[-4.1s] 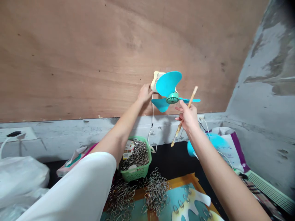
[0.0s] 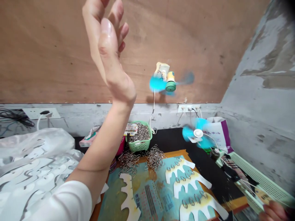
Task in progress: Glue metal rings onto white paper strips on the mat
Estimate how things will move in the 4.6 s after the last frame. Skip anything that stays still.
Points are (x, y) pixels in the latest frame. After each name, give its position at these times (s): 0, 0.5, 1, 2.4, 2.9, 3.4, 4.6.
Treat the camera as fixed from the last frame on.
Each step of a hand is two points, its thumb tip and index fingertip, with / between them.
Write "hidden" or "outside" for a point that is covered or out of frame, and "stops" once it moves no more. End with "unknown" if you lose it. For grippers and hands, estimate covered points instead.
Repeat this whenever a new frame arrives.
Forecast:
wooden glue brush: hidden hidden (174, 155) (166, 172) (155, 173) (153, 173) (156, 172)
white notched paper strip: (130, 196) (130, 196) (130, 196) (130, 196) (128, 206) stops
left hand: (106, 25)/outside (82, 34)/(105, 4) unknown

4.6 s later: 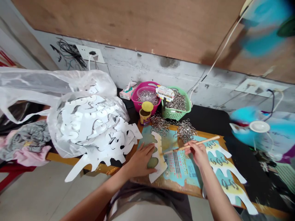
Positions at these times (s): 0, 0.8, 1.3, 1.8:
wooden glue brush: (191, 145) (199, 158) (208, 166) (210, 169)
white notched paper strip: (159, 158) (160, 158) (159, 153) (159, 152)
left hand: (156, 171)/(157, 148) (155, 170)/(158, 149) (157, 176)/(157, 176) (154, 173)/(156, 175)
right hand: (187, 144)/(184, 147) (194, 155)/(191, 158) (199, 162)/(196, 163) (201, 164)/(197, 165)

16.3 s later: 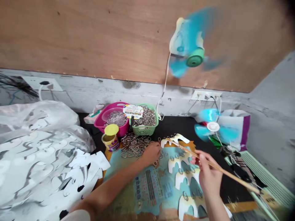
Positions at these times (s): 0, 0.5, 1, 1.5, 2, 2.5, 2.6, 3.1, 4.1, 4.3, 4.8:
wooden glue brush: (214, 167) (119, 134) (146, 134) (189, 146) (193, 148) (193, 148) (194, 148) (204, 151) (117, 136) (121, 134) (144, 141)
right hand: (199, 156)/(196, 153) (111, 135)/(115, 139) (141, 131)/(144, 136) (181, 142)/(182, 144) (184, 143)/(184, 147) (185, 143)/(185, 147) (185, 143)/(186, 146) (196, 143)/(196, 146) (108, 139)/(111, 142) (113, 136)/(116, 139) (141, 138)/(144, 141)

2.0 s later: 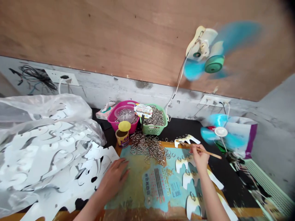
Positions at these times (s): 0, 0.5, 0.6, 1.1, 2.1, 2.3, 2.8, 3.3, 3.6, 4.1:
wooden glue brush: (202, 150) (201, 150) (203, 150) (213, 154) (134, 131) (138, 130) (159, 139) (184, 153) (182, 161) (173, 174)
white notched paper strip: hidden hidden hidden hidden (109, 158) (108, 156) (109, 154) (108, 153) (111, 162) (132, 181)
left hand: (129, 169)/(132, 163) (182, 156)/(181, 151) (181, 156)/(180, 151) (180, 158)/(178, 151) (108, 179)/(111, 171) (115, 171)/(118, 162) (113, 161)/(119, 156) (114, 156)/(119, 153) (123, 167)/(127, 164) outside/(150, 199)
right hand: (193, 145)/(193, 148) (194, 145)/(194, 148) (194, 145)/(194, 148) (205, 146)/(205, 148) (127, 133)/(128, 137) (131, 131)/(132, 134) (156, 136)/(158, 139) (188, 153)/(187, 152) (187, 163)/(185, 159) (166, 172)/(165, 168)

